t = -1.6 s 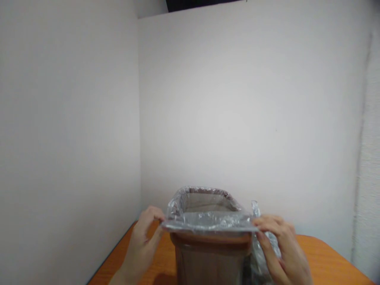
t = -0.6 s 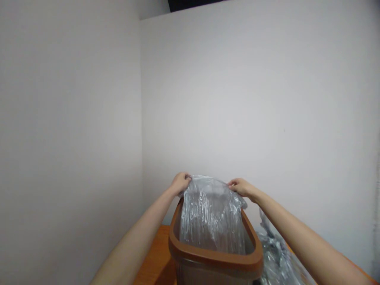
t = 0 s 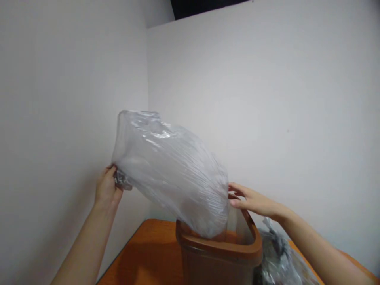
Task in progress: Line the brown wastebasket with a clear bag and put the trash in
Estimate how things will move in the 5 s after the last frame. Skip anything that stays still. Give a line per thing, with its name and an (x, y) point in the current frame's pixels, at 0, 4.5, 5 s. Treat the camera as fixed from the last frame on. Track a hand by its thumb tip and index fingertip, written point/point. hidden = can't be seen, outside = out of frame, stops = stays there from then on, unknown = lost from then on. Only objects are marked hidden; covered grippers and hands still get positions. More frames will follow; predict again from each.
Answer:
empty clear bin liner: (173, 173) (104, 209) (104, 209)
clear bag filled with trash: (282, 261) outside outside
left hand: (119, 166)/(119, 164) (106, 244)/(114, 231) (131, 210)/(144, 189)
right hand: (230, 203)/(219, 188) (253, 260)/(247, 242) (273, 222)/(270, 217)

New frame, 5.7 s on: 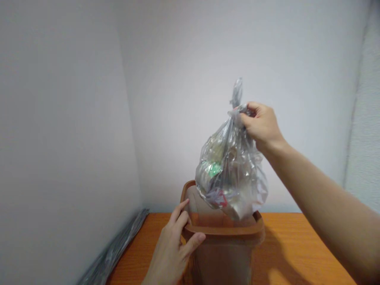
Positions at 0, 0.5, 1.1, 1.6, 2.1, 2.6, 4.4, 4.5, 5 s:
clear bag filled with trash: (232, 170) (224, 211) (220, 211) (217, 214) (217, 211) (217, 210) (223, 219) (219, 219) (212, 207)
left hand: (202, 231)/(195, 230) (200, 202)/(200, 196) (198, 197)/(196, 203) (199, 207)/(197, 206) (201, 188)/(198, 195) (184, 185)/(188, 182) (181, 222)/(190, 222) (202, 205)/(204, 207) (192, 181)/(193, 182)
right hand: (240, 115)/(234, 116) (216, 189)/(209, 185) (233, 192)/(233, 196) (224, 202)/(222, 198) (238, 194)/(235, 197) (252, 181)/(249, 183) (281, 222)/(269, 221) (237, 206)/(231, 212) (223, 181)/(219, 180)

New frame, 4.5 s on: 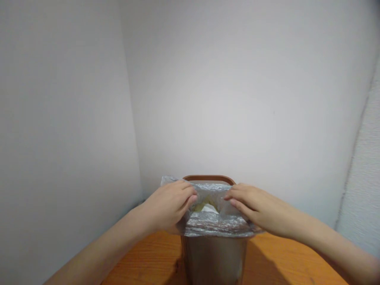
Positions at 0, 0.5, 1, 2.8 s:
clear bag filled with trash: (213, 212) (208, 201) (208, 200) (211, 211)
left hand: (196, 198)/(199, 200) (189, 175)/(191, 177) (170, 189)/(172, 186) (163, 226)/(163, 228)
right hand: (230, 201)/(225, 206) (219, 177)/(216, 176) (250, 195)/(243, 188) (262, 235)/(260, 232)

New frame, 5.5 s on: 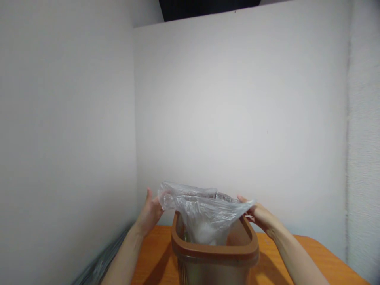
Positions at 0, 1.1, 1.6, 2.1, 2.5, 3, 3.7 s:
clear bag filled with trash: (207, 218) (209, 217) (212, 210) (207, 219) (207, 222) (210, 225) (207, 226)
left hand: (155, 188)/(169, 190) (183, 204)/(183, 197) (180, 178)/(191, 179) (211, 198)/(207, 195) (218, 213)/(217, 201) (213, 202)/(209, 207) (209, 187)/(205, 196)

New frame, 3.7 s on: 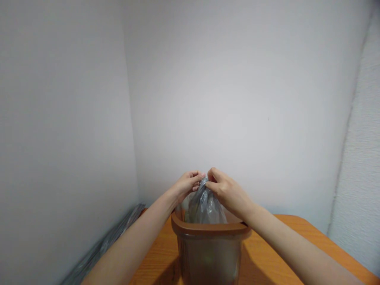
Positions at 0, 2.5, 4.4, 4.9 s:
clear bag filled with trash: (205, 209) (311, 226) (301, 219) (305, 229)
left hand: (208, 173)/(204, 182) (179, 195)/(181, 190) unknown
right hand: (209, 187)/(209, 192) (308, 199)/(309, 198) (280, 227)/(281, 222) outside

